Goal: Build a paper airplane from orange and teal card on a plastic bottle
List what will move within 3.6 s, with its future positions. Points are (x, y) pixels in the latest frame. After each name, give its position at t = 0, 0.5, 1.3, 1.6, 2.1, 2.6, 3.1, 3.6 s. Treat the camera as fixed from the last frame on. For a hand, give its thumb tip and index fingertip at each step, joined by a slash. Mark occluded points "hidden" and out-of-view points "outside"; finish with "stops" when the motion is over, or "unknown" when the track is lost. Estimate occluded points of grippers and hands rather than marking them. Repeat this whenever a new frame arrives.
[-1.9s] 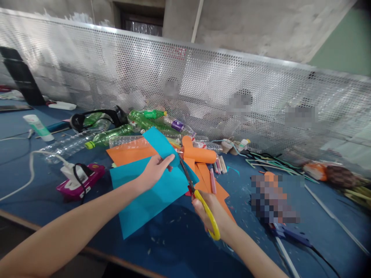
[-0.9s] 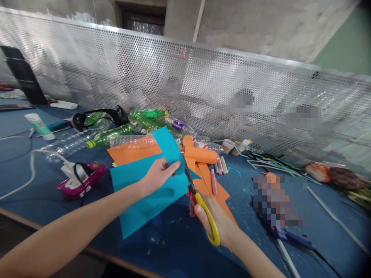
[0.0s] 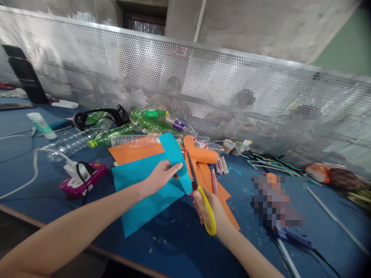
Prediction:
small teal card strip: (176, 161) (190, 189) (182, 181) (180, 181) (179, 184) (178, 185) (180, 185) (182, 186)
scissors with yellow and red handles: (211, 184) (219, 179) (203, 189) (198, 195) stops
left hand: (185, 164)/(179, 174) (194, 194)/(176, 192) (189, 169)/(182, 177) (188, 167)/(186, 171) (188, 169)/(182, 175) (188, 171)/(181, 177) (189, 170)/(186, 176) (190, 170)/(188, 176)

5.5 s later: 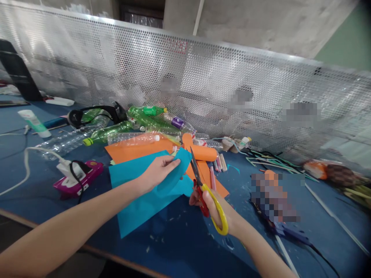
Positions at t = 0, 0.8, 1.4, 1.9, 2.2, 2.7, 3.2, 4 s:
small teal card strip: (174, 173) (175, 174) (171, 172) (168, 171) (168, 172) (171, 169) (164, 164) (161, 163)
left hand: (182, 160)/(182, 171) (184, 163)/(183, 174) (183, 162)/(182, 175) (178, 166)/(177, 167) (174, 162)/(175, 156) (197, 187)/(193, 189) (178, 165)/(175, 183) (178, 164)/(174, 181)
right hand: (201, 191)/(194, 204) (201, 189)/(196, 202) (200, 188)/(202, 201) (196, 189)/(205, 203) (197, 187)/(205, 203) (202, 191)/(199, 203) (199, 199)/(193, 209) (198, 198)/(196, 207)

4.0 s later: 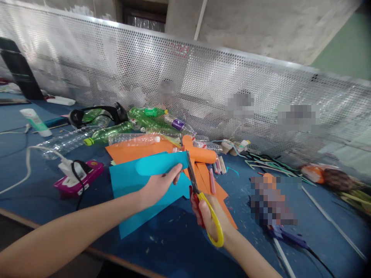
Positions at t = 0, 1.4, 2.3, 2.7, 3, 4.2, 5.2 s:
small teal card strip: (162, 164) (164, 147) (167, 151) (167, 151) (168, 151) (167, 150) (171, 155)
left hand: (179, 166)/(174, 182) (175, 155)/(171, 167) (182, 162)/(178, 173) (183, 162)/(178, 173) (182, 163)/(178, 173) (178, 158)/(175, 166) (181, 163)/(176, 172)
right hand: (199, 199)/(196, 208) (196, 197)/(196, 209) (195, 201)/(194, 212) (195, 201)/(195, 210) (196, 200)/(196, 211) (192, 200)/(195, 212) (191, 198)/(194, 209)

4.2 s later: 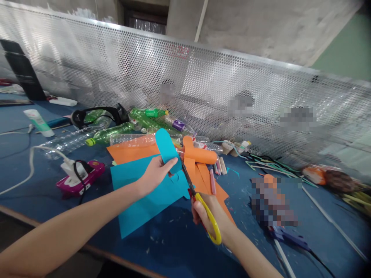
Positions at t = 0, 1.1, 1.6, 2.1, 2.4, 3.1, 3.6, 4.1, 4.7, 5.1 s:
small teal card strip: (168, 151) (172, 155) (175, 164) (182, 179) (178, 198) (186, 176) (182, 170) stops
scissors with yellow and red handles: (194, 194) (194, 193) (198, 188) (212, 179) (209, 180) (200, 192) stops
left hand: (178, 158)/(176, 167) (182, 163)/(177, 172) (185, 168)/(183, 175) (173, 156)/(188, 166) (190, 188)/(189, 186) (185, 164)/(183, 164) (180, 159)/(178, 160) stops
right hand: (192, 200)/(195, 212) (191, 199)/(195, 210) (187, 194)/(195, 200) (195, 188)/(202, 187) (197, 188)/(198, 186) (198, 195)/(198, 213) (196, 199)/(196, 211) (196, 197)/(197, 211) (196, 196)/(197, 207) (196, 196)/(197, 205)

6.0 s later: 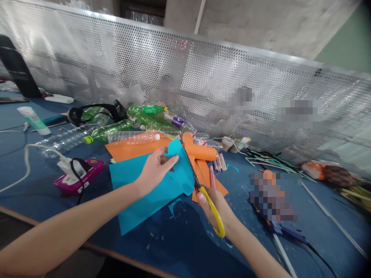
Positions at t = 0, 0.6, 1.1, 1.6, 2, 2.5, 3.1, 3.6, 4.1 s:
small teal card strip: (181, 167) (182, 167) (182, 167) (187, 176) (188, 177) (187, 176) (182, 171) (180, 170) hidden
scissors with yellow and red handles: (199, 188) (199, 188) (200, 189) (203, 188) (202, 188) (201, 188) (217, 175) (227, 179) (222, 188)
left hand: (179, 157)/(177, 156) (179, 157)/(178, 156) (180, 158)/(180, 161) (185, 164)/(175, 170) (186, 166)/(174, 171) (186, 166)/(177, 171) (180, 163)/(176, 169) (178, 161)/(177, 167) unknown
right hand: (194, 193)/(201, 203) (193, 191)/(202, 203) (198, 195)/(197, 208) (201, 193)/(199, 205) (198, 190)/(200, 205) (196, 188)/(202, 207) (217, 179)/(225, 184) (224, 181)/(234, 189) (219, 184)/(228, 189)

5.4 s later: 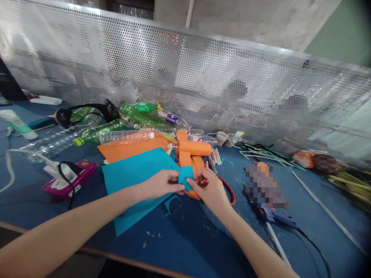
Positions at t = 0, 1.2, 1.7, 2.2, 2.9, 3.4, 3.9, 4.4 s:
small teal card strip: (185, 178) (186, 172) (185, 172) (186, 170) (185, 171) stops
left hand: (189, 188)/(176, 187) (188, 180)/(177, 185) (186, 177)/(174, 181) (185, 178)/(179, 181) (184, 177)/(178, 181) (185, 179)/(181, 186) (185, 180)/(181, 186) (178, 161)/(185, 174)
right hand: (189, 179)/(196, 181) (185, 182)/(186, 183) (189, 177)/(188, 184) (191, 175)/(189, 182) (189, 181)/(186, 182) (189, 182)/(186, 182) (190, 181)/(187, 181) (190, 180)/(192, 170)

